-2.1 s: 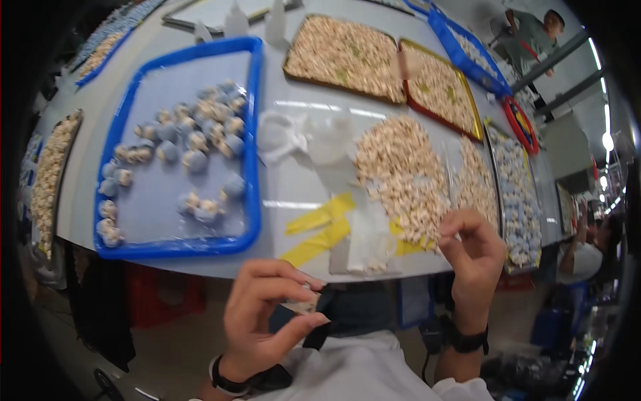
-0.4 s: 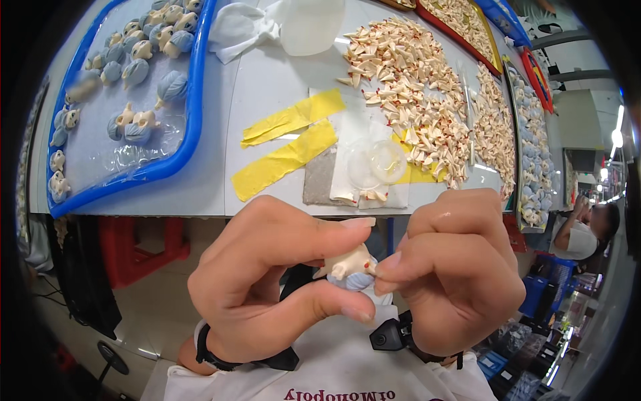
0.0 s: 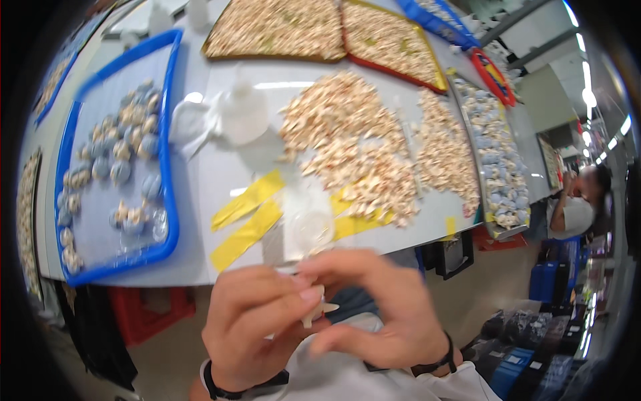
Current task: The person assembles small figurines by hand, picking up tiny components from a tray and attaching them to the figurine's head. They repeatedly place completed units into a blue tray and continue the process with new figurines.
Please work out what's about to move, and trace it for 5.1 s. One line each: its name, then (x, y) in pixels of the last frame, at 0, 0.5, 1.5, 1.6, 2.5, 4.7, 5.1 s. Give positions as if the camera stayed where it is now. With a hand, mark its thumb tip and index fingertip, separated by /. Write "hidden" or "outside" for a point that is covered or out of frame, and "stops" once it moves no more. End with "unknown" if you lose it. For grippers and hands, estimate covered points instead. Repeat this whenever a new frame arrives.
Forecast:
blue-haired figurine head: (314, 307) (502, 174) hidden hidden hidden hidden hidden
blue-haired figurine head: (151, 186) (151, 186) (111, 220) (113, 225) (241, 303) (276, 312) (296, 322)
small cream pointed ear piece: hidden hidden hidden hidden (469, 184) (334, 302) (316, 326)
left hand: (331, 321)/(310, 293) (150, 229)/(120, 177) (124, 233)/(109, 214) (123, 238)/(106, 220) (253, 334)/(235, 286) (301, 348)/(281, 293) (315, 342)/(295, 302)
right hand: (325, 329)/(326, 276) (508, 181)/(506, 168) (459, 165)/(459, 154) (463, 164)/(463, 155) (477, 182)/(479, 173) (325, 299)/(345, 275) (326, 311)/(328, 313)

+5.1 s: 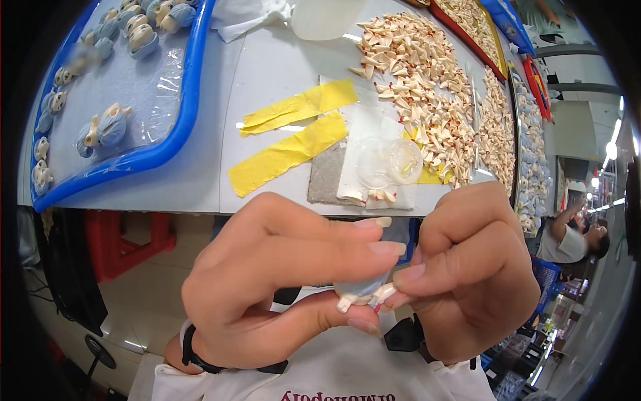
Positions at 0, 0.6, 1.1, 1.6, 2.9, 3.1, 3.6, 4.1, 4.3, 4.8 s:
blue-haired figurine head: (361, 288) (335, 259) (320, 250) (312, 253) (300, 242) (311, 241) (340, 256) (368, 256) (369, 256) (373, 278)
small cream pointed ear piece: (384, 294) (361, 258) (345, 250) (335, 256) hidden hidden (309, 242) (337, 249) (340, 254) (337, 281)
small cream pointed ear piece: hidden hidden hidden hidden (435, 158) (425, 167) (418, 167) (442, 228) (405, 266) (405, 252)
left hand: (371, 315)/(366, 258) (352, 293)/(334, 228) (338, 283)/(316, 218) (331, 293)/(303, 224) (319, 320)/(299, 249) (324, 312)/(312, 250) (363, 312)/(337, 217) (409, 308)/(354, 207) (413, 314)/(350, 210) (378, 343)/(345, 234)
right hand: (392, 274)/(417, 278) (469, 177)/(477, 164) (459, 127)/(455, 114) (524, 137)/(516, 129) (437, 168)/(459, 156) (439, 169)/(456, 163) (440, 162)/(458, 161) (449, 239)/(467, 214) (402, 286)/(430, 256) (398, 262)/(426, 257)

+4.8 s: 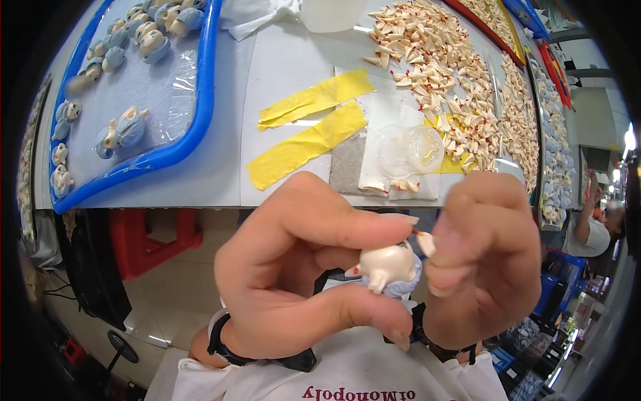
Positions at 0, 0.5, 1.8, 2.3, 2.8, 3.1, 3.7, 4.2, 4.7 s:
blue-haired figurine head: (391, 269) (387, 274) (383, 270) (386, 271) (380, 286) (379, 295) (193, 265) (126, 255) (94, 242)
white wiping cloth: (280, 9) (280, 9) (280, 9) (280, 9) (280, 9) (280, 9) (280, 9) (280, 9) outside
small cream pointed ear piece: (425, 242) (424, 281) (410, 287) (414, 287) (405, 288) (398, 299) (209, 291) (136, 279) (100, 268)
left hand: (394, 338)/(363, 224) (397, 333)/(367, 237) (389, 324)/(364, 243) (394, 325)/(366, 241) (384, 306)/(361, 249) (377, 304)/(361, 261) (211, 329)/(186, 228) (126, 306)/(122, 222) (97, 306)/(99, 212)
right hand: (417, 253)/(447, 247) (406, 306)/(442, 291) (388, 305)/(428, 295) (414, 295)/(428, 284) (395, 292)/(425, 281) (382, 287)/(422, 289) (560, 150)/(589, 193) outside outside

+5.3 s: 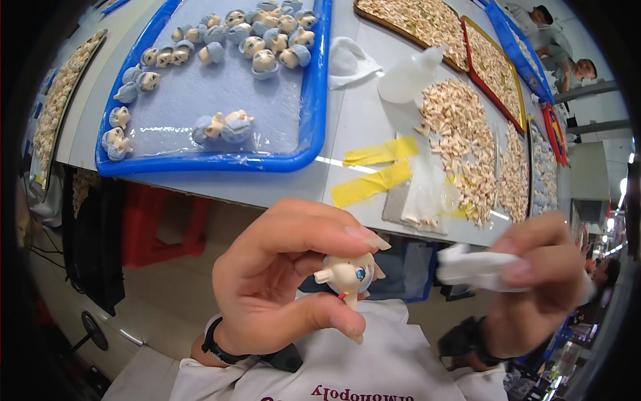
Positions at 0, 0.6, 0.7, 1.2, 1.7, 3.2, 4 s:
blue-haired figurine head: (349, 274) (363, 301) (369, 305) (362, 292) (317, 273) (551, 218) hidden
blue-haired figurine head: (236, 127) (236, 127) (236, 127) (236, 127) (236, 127) (236, 127) (232, 87)
white wiping cloth: (479, 269) (398, 296) (427, 297) (404, 297) (550, 155) (430, 42) (430, 42)
small cream pointed ear piece: (351, 300) (378, 324) (384, 329) (376, 314) (332, 295) hidden hidden
left hand: (376, 343)/(344, 230) (377, 376)/(358, 267) (379, 375)/(362, 270) (380, 349)/(358, 264) (348, 323)/(325, 244) (230, 122)/(246, 87) (178, 102)/(189, 77)
right hand: (510, 275)/(515, 276) (407, 298)/(404, 302) (423, 301)/(431, 297) (423, 296)/(420, 292) (555, 159)/(557, 139) (549, 227)/(553, 215) (541, 196)/(540, 195)

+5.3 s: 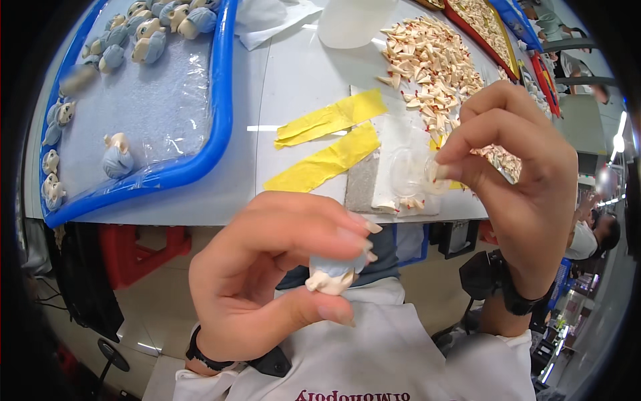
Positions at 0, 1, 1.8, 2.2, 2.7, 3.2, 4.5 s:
blue-haired figurine head: (335, 272) (364, 283) (339, 255) (354, 265) (347, 274) (371, 262) (547, 182)
small cream pointed ear piece: (435, 170) (379, 282) (306, 255) (318, 254) (331, 253) (343, 251) hidden
small cream pointed ear piece: hidden hidden (508, 123) (504, 186) (448, 174) (462, 181) hidden
left hand: (361, 337)/(332, 232) (384, 310)/(369, 251) (369, 306)/(319, 221) (375, 333)/(358, 289) (373, 318)/(341, 243) (400, 311)/(364, 217) (115, 146)/(93, 83)
right hand: (464, 168)/(470, 155) (505, 181)/(520, 150) (518, 126)/(518, 119) (500, 198)/(507, 173) (468, 177)/(479, 171) (475, 182)/(488, 175) (549, 184)/(549, 172)

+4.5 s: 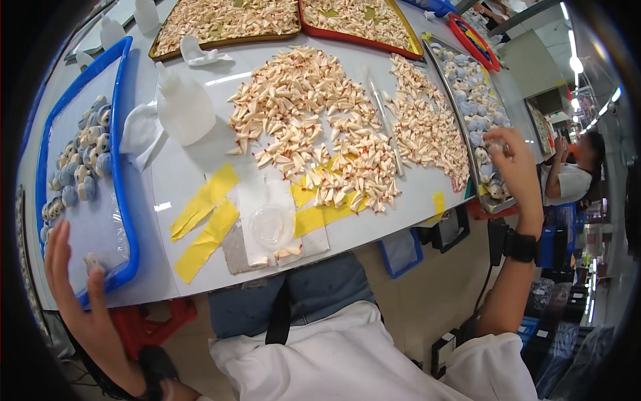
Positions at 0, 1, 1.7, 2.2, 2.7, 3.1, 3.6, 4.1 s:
blue-haired figurine head: hidden (52, 255) (173, 351) (157, 299) (187, 314) (242, 329) (252, 318) (194, 296)
small cream pointed ear piece: hidden hidden (435, 186) (281, 218) (288, 243) (284, 347) (278, 324) (228, 304)
left hand: (90, 264)/(63, 227) (53, 250)/(49, 235) (209, 348)/(213, 310) (186, 316)/(200, 272) (239, 338)/(211, 289) (280, 340)/(256, 306) (284, 322)/(251, 298) (241, 307)/(203, 280)
right hand: (498, 149)/(494, 136) (453, 125)/(452, 121) (434, 186)/(438, 175) (310, 205)/(301, 195) (305, 243)/(300, 233) (281, 338)/(290, 339) (304, 285)/(307, 288) (353, 160)/(345, 148)

